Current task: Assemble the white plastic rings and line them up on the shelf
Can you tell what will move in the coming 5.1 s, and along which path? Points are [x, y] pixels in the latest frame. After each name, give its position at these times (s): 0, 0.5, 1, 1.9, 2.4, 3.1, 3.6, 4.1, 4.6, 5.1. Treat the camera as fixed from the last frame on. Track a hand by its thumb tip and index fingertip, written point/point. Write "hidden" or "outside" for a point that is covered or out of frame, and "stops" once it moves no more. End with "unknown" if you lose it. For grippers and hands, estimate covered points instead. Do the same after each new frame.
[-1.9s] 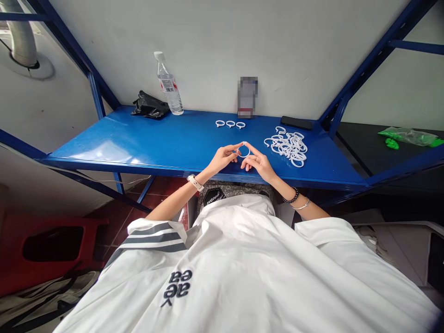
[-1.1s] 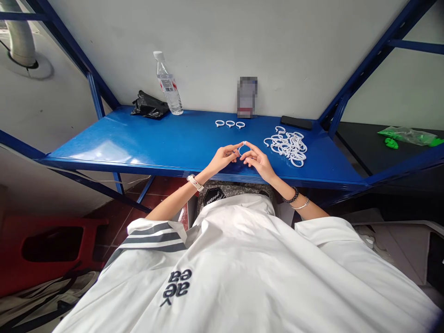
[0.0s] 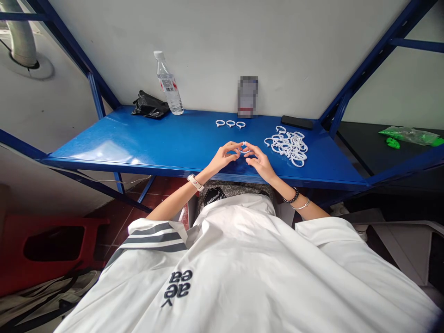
right hand: [246, 159]/[242, 143] [246, 159]/[242, 144] [247, 158]/[242, 143] [248, 157]/[243, 144] [248, 157]/[242, 143] [247, 158]/[242, 143] [247, 158]/[241, 143] [248, 158]/[240, 145] [246, 158]/[238, 147] [245, 159]/[238, 154]

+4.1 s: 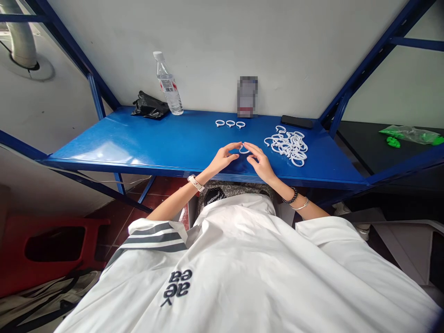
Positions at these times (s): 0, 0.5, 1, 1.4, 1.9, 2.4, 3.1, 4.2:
right hand: [248, 157]/[240, 145] [246, 158]/[238, 147] [245, 158]/[238, 153] [243, 158]/[239, 153] [243, 158]/[240, 154] [244, 158]/[240, 155] [244, 157]/[240, 154] [245, 156]/[244, 149]

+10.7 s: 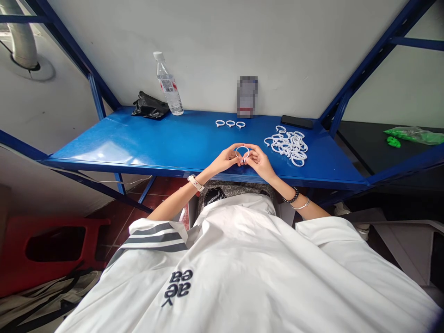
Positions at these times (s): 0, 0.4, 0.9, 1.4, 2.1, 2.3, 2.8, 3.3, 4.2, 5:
left hand: [245, 157]/[247, 146] [246, 157]/[248, 148] [246, 158]/[247, 150] [245, 154]/[246, 148] [245, 155]/[244, 145] [244, 154]/[243, 146] [245, 155]/[241, 151] [245, 153]/[241, 156] stops
right hand: [244, 158]/[243, 146] [243, 159]/[242, 147] [242, 160]/[241, 149] [245, 155]/[243, 152] [252, 148]/[251, 160] [252, 149]/[250, 160] [254, 147]/[250, 155] [251, 149]/[249, 147] [248, 153]/[244, 152] [248, 153]/[243, 150]

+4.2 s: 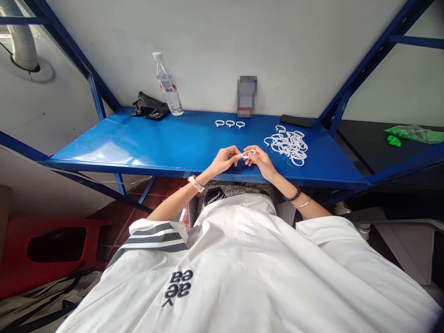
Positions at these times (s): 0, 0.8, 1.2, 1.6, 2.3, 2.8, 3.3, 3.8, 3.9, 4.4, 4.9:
white plastic ring: [248, 154] [249, 153] [249, 154] [249, 153] [250, 150] [248, 153] [244, 155] [242, 152] [242, 153] [253, 127] [251, 126]
left hand: [245, 155]/[240, 158] [246, 155]/[240, 158] [245, 156]/[240, 158] [245, 156]/[239, 160] [247, 156]/[243, 160] [249, 159]/[243, 160] [243, 150]/[241, 161] stops
right hand: [248, 153]/[244, 152] [248, 153]/[243, 150] [248, 153]/[243, 150] [247, 154]/[243, 151] [249, 153]/[247, 145] [247, 155]/[243, 149] [241, 159]/[240, 152] [240, 162]/[239, 157] [239, 162]/[237, 160] [250, 134]/[251, 135] [250, 128]/[250, 128]

